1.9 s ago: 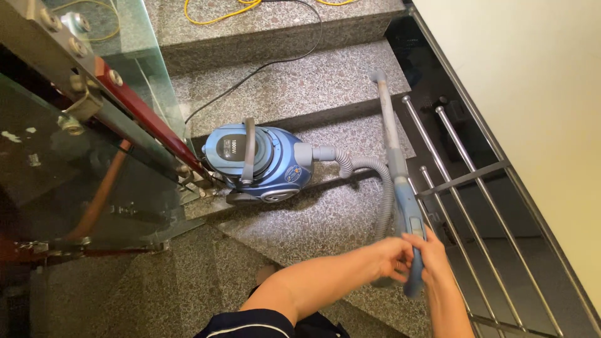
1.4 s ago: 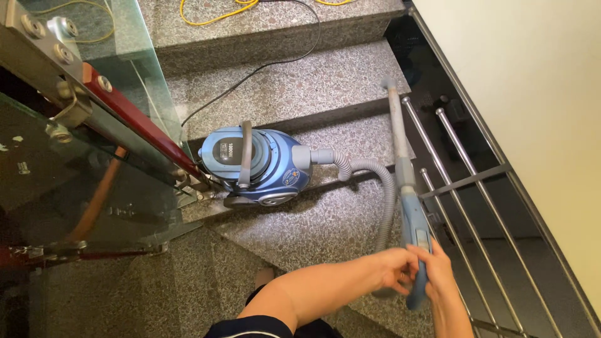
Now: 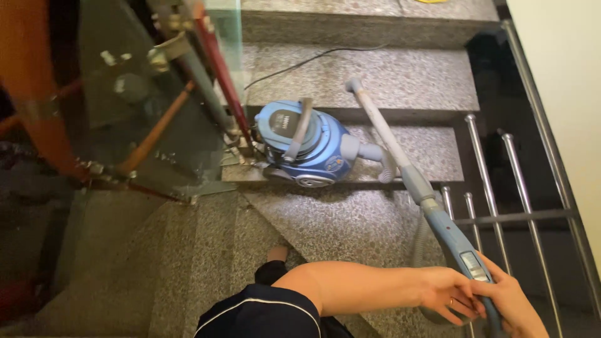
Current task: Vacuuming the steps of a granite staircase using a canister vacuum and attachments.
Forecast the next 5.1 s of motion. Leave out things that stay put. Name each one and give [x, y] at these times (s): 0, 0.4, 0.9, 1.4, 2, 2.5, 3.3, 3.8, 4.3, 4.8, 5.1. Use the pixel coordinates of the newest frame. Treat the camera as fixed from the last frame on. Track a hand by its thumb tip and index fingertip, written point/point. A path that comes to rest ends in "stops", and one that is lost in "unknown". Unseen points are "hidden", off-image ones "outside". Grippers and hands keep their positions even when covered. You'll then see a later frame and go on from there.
grey vacuum wand with blue handle and hose: [423, 194] [396, 155] [343, 95] [327, 82] [352, 96] [323, 100] [384, 182] [428, 288] outside outside outside
left hand: [470, 294]/[481, 305] [458, 240]/[474, 248] [396, 143]/[407, 146] [381, 122]/[390, 123] [397, 130]/[405, 134] [371, 143]/[382, 149] [419, 263]/[419, 268] outside outside outside outside
right hand: [468, 284]/[468, 254] [457, 232]/[455, 203] [393, 135]/[386, 116] [379, 113]/[370, 100] [413, 128]/[404, 112] [365, 143]/[361, 126] [401, 265]/[411, 239] outside outside outside outside

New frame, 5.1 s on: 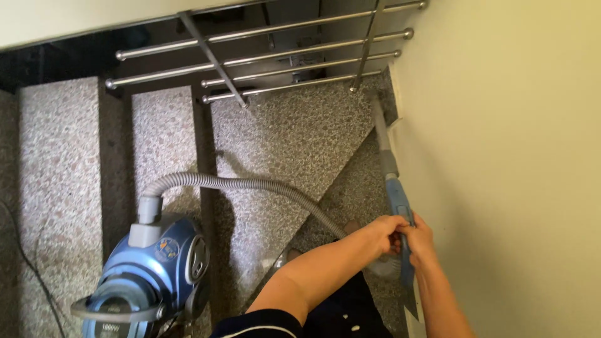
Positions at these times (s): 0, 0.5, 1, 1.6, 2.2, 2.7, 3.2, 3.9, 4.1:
grey vacuum wand with blue handle and hose: [390, 171] [391, 154] [384, 164] [388, 161] [388, 190] [383, 152] [391, 151] [396, 160] [396, 173]
left hand: [407, 221]/[403, 229] [401, 204]/[400, 210] [388, 218]/[389, 220] [381, 232]/[371, 230] [385, 248]/[387, 252] [376, 220]/[369, 216] [396, 219]/[386, 199] [399, 221]/[392, 206] [399, 237]/[388, 216]
right hand: [398, 224]/[400, 209] [395, 205]/[401, 191] [384, 218]/[395, 206] [384, 215]/[398, 201] [389, 247]/[398, 235] [381, 203]/[388, 190] [393, 208]/[401, 192] [395, 216]/[406, 202] [394, 234]/[407, 218]

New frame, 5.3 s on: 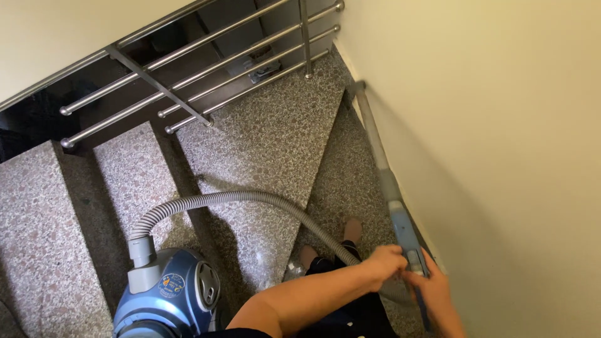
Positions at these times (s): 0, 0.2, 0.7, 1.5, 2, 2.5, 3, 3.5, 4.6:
grey vacuum wand with blue handle and hose: [393, 195] [380, 166] [367, 123] [395, 223] [394, 263] [392, 233] [376, 190] [381, 185] [368, 190]
left hand: [404, 266]/[408, 263] [394, 226]/[390, 214] [380, 173]/[381, 172] [400, 283]/[399, 284] [385, 315]/[371, 281] [393, 295]/[388, 266] [401, 261]/[390, 242] [414, 253]/[389, 225] [398, 275]/[369, 242]
right hand: [405, 274]/[416, 250] [390, 231]/[401, 211] [376, 179]/[389, 159] [398, 300]/[420, 276] outside/[410, 321] [395, 315]/[413, 287] [384, 240]/[391, 220] [394, 213]/[392, 219] [358, 192]/[362, 181]

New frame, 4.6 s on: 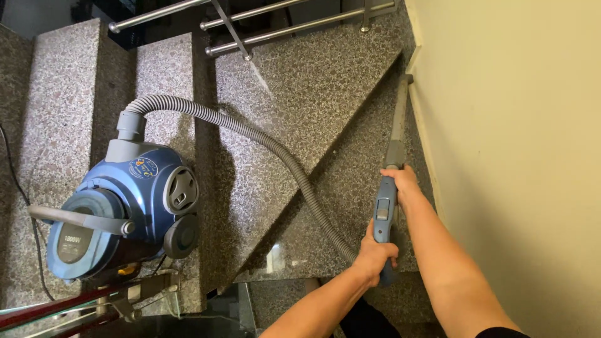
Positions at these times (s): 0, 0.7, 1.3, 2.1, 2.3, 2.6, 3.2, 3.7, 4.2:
grey vacuum wand with blue handle and hose: [393, 166] [357, 200] [318, 240] [305, 267] [305, 268] [307, 266] [294, 267] [290, 291] [290, 317]
left hand: [396, 251]/[377, 216] [326, 284]/[326, 244] [253, 317]/[272, 273] [215, 334]/[243, 286] [215, 330]/[242, 285] [206, 333]/[234, 286] [183, 312]/[211, 276] [175, 315]/[210, 285] [178, 323]/[213, 299]
right hand: [382, 170]/[390, 164] [348, 198]/[358, 198] [314, 232]/[320, 232] [305, 254]/[304, 251] [304, 254]/[305, 250] [333, 243]/[333, 244] [317, 246]/[316, 245] [316, 274]/[316, 271] [319, 301]/[319, 296]

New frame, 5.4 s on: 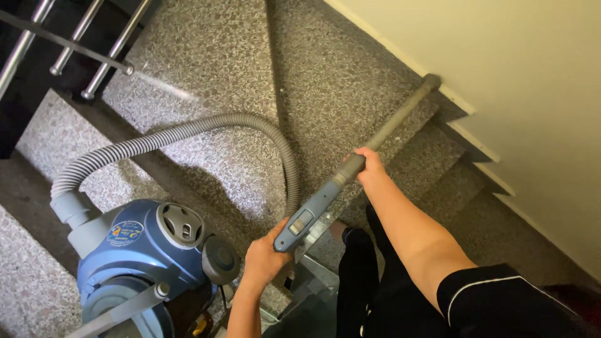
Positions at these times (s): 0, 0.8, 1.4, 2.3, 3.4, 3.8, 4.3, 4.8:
grey vacuum wand with blue handle and hose: [349, 169] [300, 134] [327, 167] [404, 196] [439, 193] [438, 193] [409, 187] [405, 187]
left hand: [288, 253]/[286, 218] [261, 232]/[251, 198] [264, 256]/[264, 218] [332, 239]/[345, 211] [382, 233]/[395, 208] [383, 234]/[396, 210] [366, 243]/[369, 216] [363, 253]/[367, 223]
right hand: [357, 149]/[357, 149] [304, 116]/[305, 117] [334, 149]/[332, 150] [411, 182]/[401, 181] [444, 181]/[436, 185] [443, 181]/[436, 186] [411, 172]/[407, 177] [404, 174]/[401, 177]

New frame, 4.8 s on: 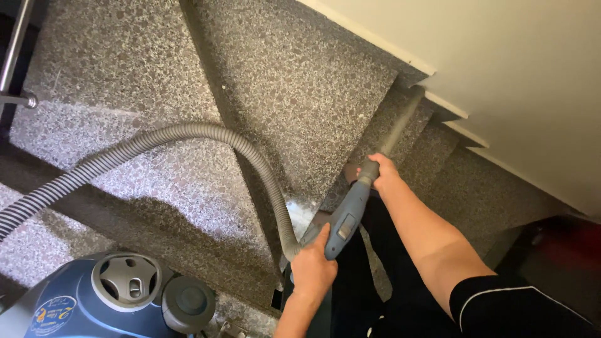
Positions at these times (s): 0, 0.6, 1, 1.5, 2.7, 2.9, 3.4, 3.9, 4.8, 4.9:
grey vacuum wand with blue handle and hose: [369, 171] [412, 175] [389, 169] [365, 160] [305, 114] [298, 112] [237, 74] [206, 19] outside outside
left hand: [328, 261]/[327, 224] [353, 246]/[363, 213] [334, 246]/[342, 211] [326, 249]/[325, 211] [250, 250]/[239, 207] [246, 239]/[236, 199] [198, 193]/[178, 158] [194, 131]/[168, 103] outside outside
right hand: [369, 155]/[368, 158] [418, 159]/[411, 162] [394, 150]/[388, 157] [366, 142]/[364, 147] [296, 115]/[319, 106] [293, 115]/[323, 103] [235, 82]/[269, 67] [206, 43]/[238, 17] outside outside

